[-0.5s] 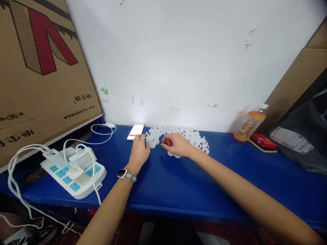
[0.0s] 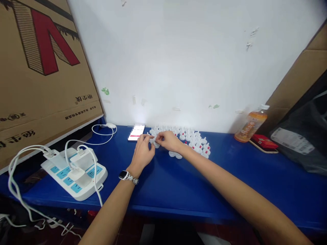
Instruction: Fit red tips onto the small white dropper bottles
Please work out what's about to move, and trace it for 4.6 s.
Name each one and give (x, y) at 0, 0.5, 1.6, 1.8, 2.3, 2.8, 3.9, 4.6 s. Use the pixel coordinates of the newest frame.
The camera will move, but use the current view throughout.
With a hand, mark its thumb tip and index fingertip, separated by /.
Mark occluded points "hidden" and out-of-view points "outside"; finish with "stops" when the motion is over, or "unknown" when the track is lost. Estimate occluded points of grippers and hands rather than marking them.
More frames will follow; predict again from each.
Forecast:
white dropper cap: (152, 141) (162, 146) (164, 143) (165, 143) (166, 143) (164, 141) (167, 148) (168, 150)
left hand: (154, 144)/(155, 138) (166, 147)/(164, 144) (167, 145)/(168, 142) (168, 146)/(169, 141) (168, 146)/(169, 140) (166, 143)/(163, 131) (168, 147)/(169, 145) (162, 144)/(165, 144)
right hand: (158, 141)/(157, 143) (171, 137)/(171, 138) (169, 137)/(170, 138) (169, 136)/(171, 139) (168, 138)/(168, 140) (168, 136)/(167, 139) (174, 148)/(173, 150) (168, 130)/(167, 129)

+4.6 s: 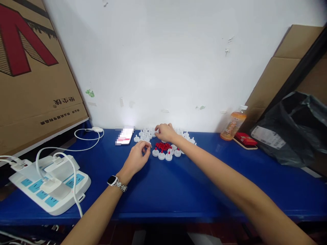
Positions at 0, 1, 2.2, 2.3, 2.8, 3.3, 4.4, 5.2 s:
white dropper cap: hidden (152, 147) (155, 149) (155, 149) (153, 141) (157, 140) (158, 139) hidden
white dropper cap: hidden hidden hidden hidden hidden (142, 142) (153, 147) (153, 147)
left hand: (150, 147)/(152, 147) (158, 148)/(157, 147) (160, 151)/(160, 144) (160, 151)/(160, 144) (156, 146)/(150, 134) (145, 145)/(146, 142) (157, 150)/(156, 144) (157, 149)/(157, 145)
right hand: (156, 133)/(156, 131) (165, 143)/(166, 145) (158, 143)/(160, 145) (158, 143)/(158, 145) (156, 135)/(157, 136) (157, 136)/(156, 136) (165, 148)/(166, 150) (157, 138)/(157, 140)

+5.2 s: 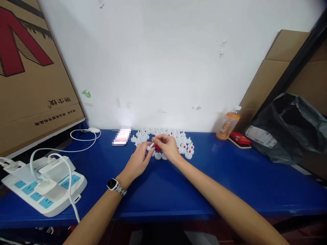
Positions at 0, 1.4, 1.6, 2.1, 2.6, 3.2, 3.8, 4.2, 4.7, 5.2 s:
white dropper cap: hidden hidden hidden (139, 135) (151, 133) (151, 140) (157, 142) (157, 142) (155, 142) (154, 135)
left hand: (153, 149)/(154, 145) (134, 143)/(136, 141) (132, 142)/(135, 140) (138, 133)/(138, 135) (153, 134)/(154, 136) (156, 141)/(155, 142) (161, 145)/(160, 134) (161, 145)/(157, 131) (159, 144)/(154, 127) (153, 141)/(150, 131)
right hand: (153, 138)/(153, 140) (149, 145)/(149, 144) (141, 142)/(143, 140) (141, 136)/(143, 133) (162, 140)/(160, 141) (159, 144)/(161, 146) (159, 133)/(159, 135) (159, 135)/(158, 136) (156, 134)/(158, 140) (155, 131)/(156, 132)

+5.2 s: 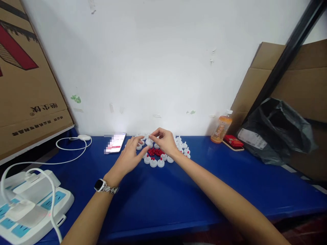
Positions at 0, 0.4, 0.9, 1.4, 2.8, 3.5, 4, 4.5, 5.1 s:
white dropper cap: (149, 142) (145, 148) (142, 147) (146, 150) hidden hidden hidden hidden hidden
white dropper cap: hidden hidden hidden (137, 147) (144, 148) (147, 150) (156, 152) (162, 145) (160, 145)
small red tip: hidden hidden hidden hidden hidden (161, 149) (159, 146) (161, 144) (162, 141)
left hand: (149, 148)/(145, 138) (143, 151)/(143, 150) (140, 152)/(141, 152) (138, 151)/(140, 151) (147, 150)/(149, 145) (149, 152)/(153, 146) (155, 157)/(161, 145) (162, 149)/(164, 140) (163, 148)/(161, 138)
right hand: (150, 137)/(151, 138) (146, 145)/(144, 145) (143, 144)/(141, 145) (146, 147)/(145, 148) (156, 152)/(156, 152) (161, 149)/(163, 147) (160, 148)/(161, 148) (163, 141)/(166, 145) (166, 142)/(163, 145)

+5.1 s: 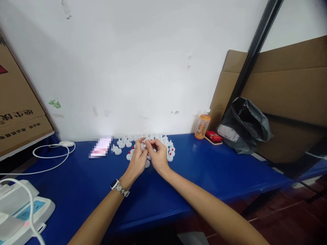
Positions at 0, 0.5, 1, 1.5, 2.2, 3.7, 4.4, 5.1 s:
white dropper cap: (144, 146) (154, 144) (151, 147) hidden hidden hidden hidden hidden
white dropper cap: hidden hidden hidden hidden (129, 147) (140, 153) (136, 150) (159, 148)
small red tip: (145, 142) (152, 140) hidden hidden hidden hidden hidden hidden
left hand: (147, 148)/(145, 139) (150, 157)/(148, 158) (149, 157)/(147, 160) (147, 151)/(145, 155) (134, 148)/(135, 146) (142, 156)/(143, 156) (141, 153)/(141, 143) (148, 160)/(148, 159)
right hand: (148, 142)/(147, 145) (155, 141)/(154, 142) (152, 144)/(150, 146) (160, 147)/(160, 148) (143, 149)/(144, 150) (141, 147)/(144, 148) (138, 146)/(140, 147) (159, 147)/(157, 147)

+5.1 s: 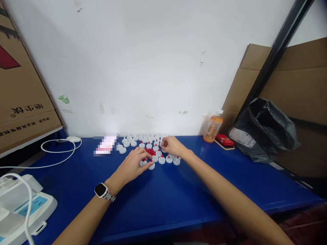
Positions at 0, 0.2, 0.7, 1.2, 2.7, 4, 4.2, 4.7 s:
white dropper cap: hidden hidden hidden (125, 147) (133, 150) (138, 151) (139, 149) (163, 147)
left hand: (153, 162)/(153, 161) (153, 161)/(152, 163) (156, 157)/(157, 157) (131, 144)/(132, 147) (136, 151)/(137, 149) (142, 153)/(143, 146) (144, 152)/(145, 142) (148, 149)/(148, 150)
right hand: (165, 149)/(163, 149) (165, 150)/(163, 150) (161, 151)/(160, 152) (147, 141)/(147, 143) (144, 156)/(144, 158) (142, 143)/(140, 150) (143, 142)/(145, 145) (164, 144)/(163, 145)

